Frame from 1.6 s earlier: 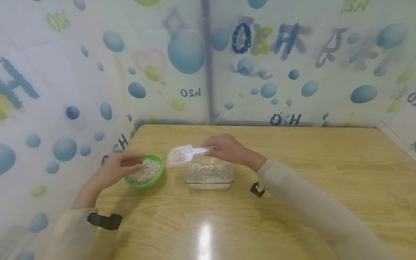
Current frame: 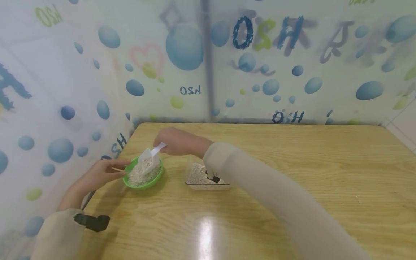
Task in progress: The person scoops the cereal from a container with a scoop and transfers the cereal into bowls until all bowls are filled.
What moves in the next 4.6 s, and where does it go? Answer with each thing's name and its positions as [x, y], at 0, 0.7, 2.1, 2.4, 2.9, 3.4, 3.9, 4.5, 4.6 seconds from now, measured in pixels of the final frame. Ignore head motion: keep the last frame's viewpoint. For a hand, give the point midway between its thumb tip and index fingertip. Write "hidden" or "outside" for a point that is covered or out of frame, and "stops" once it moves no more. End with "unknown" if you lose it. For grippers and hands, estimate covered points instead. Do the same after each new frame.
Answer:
white plastic scoop: [150, 157] [149, 156] [186, 147] [211, 153] [224, 160] [226, 165] [225, 167] [218, 168] [217, 168]
left hand: [125, 168] [125, 168] [156, 161] [177, 165] [184, 168] stops
right hand: [154, 150] [150, 150] [189, 139] [211, 145] [223, 151] [225, 155] [226, 159] [224, 163] [223, 163]

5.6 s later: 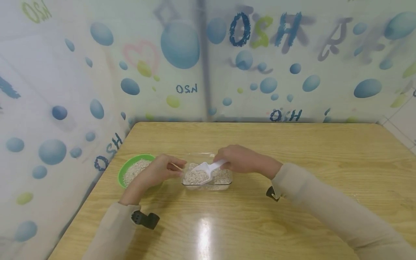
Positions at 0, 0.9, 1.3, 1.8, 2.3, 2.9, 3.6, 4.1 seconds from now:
white plastic scoop: [204, 171] [206, 167] [208, 162] [191, 155] [165, 154] [152, 155] [143, 160] [144, 160]
left hand: [181, 169] [181, 169] [177, 167] [152, 163] [126, 159] [120, 166] stops
right hand: [215, 167] [221, 163] [221, 159] [205, 151] [179, 148] [163, 148] [149, 149] [148, 149]

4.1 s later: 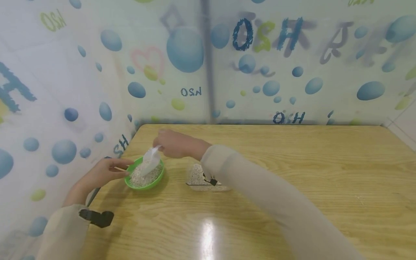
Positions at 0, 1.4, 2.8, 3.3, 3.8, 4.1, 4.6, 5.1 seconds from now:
white plastic scoop: [150, 160] [147, 149] [213, 163] [211, 167] [208, 169] [208, 171] [208, 172] [209, 168]
left hand: [128, 168] [125, 168] [184, 168] stops
right hand: [153, 150] [150, 142] [213, 155] [216, 160] [217, 162] [218, 165] [218, 166] [220, 163]

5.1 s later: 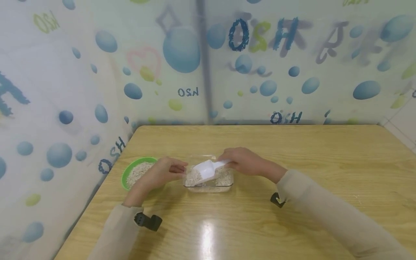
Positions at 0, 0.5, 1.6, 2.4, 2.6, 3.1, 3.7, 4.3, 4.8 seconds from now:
white plastic scoop: [206, 170] [207, 162] [158, 154] [148, 159] [149, 159] [147, 158] [150, 153] [166, 149] [198, 157]
left hand: [183, 170] [176, 168] [120, 166] [122, 171] stops
right hand: [218, 164] [219, 157] [170, 147] [157, 149] [156, 149] [152, 150] [156, 147] [173, 140] [204, 148]

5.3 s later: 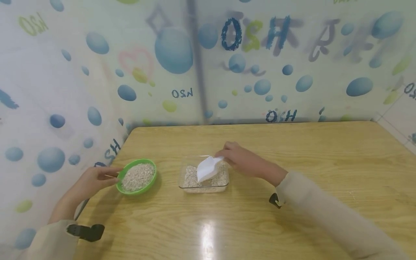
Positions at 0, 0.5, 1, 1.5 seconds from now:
right hand: [216, 158] [220, 163] [223, 164] unknown

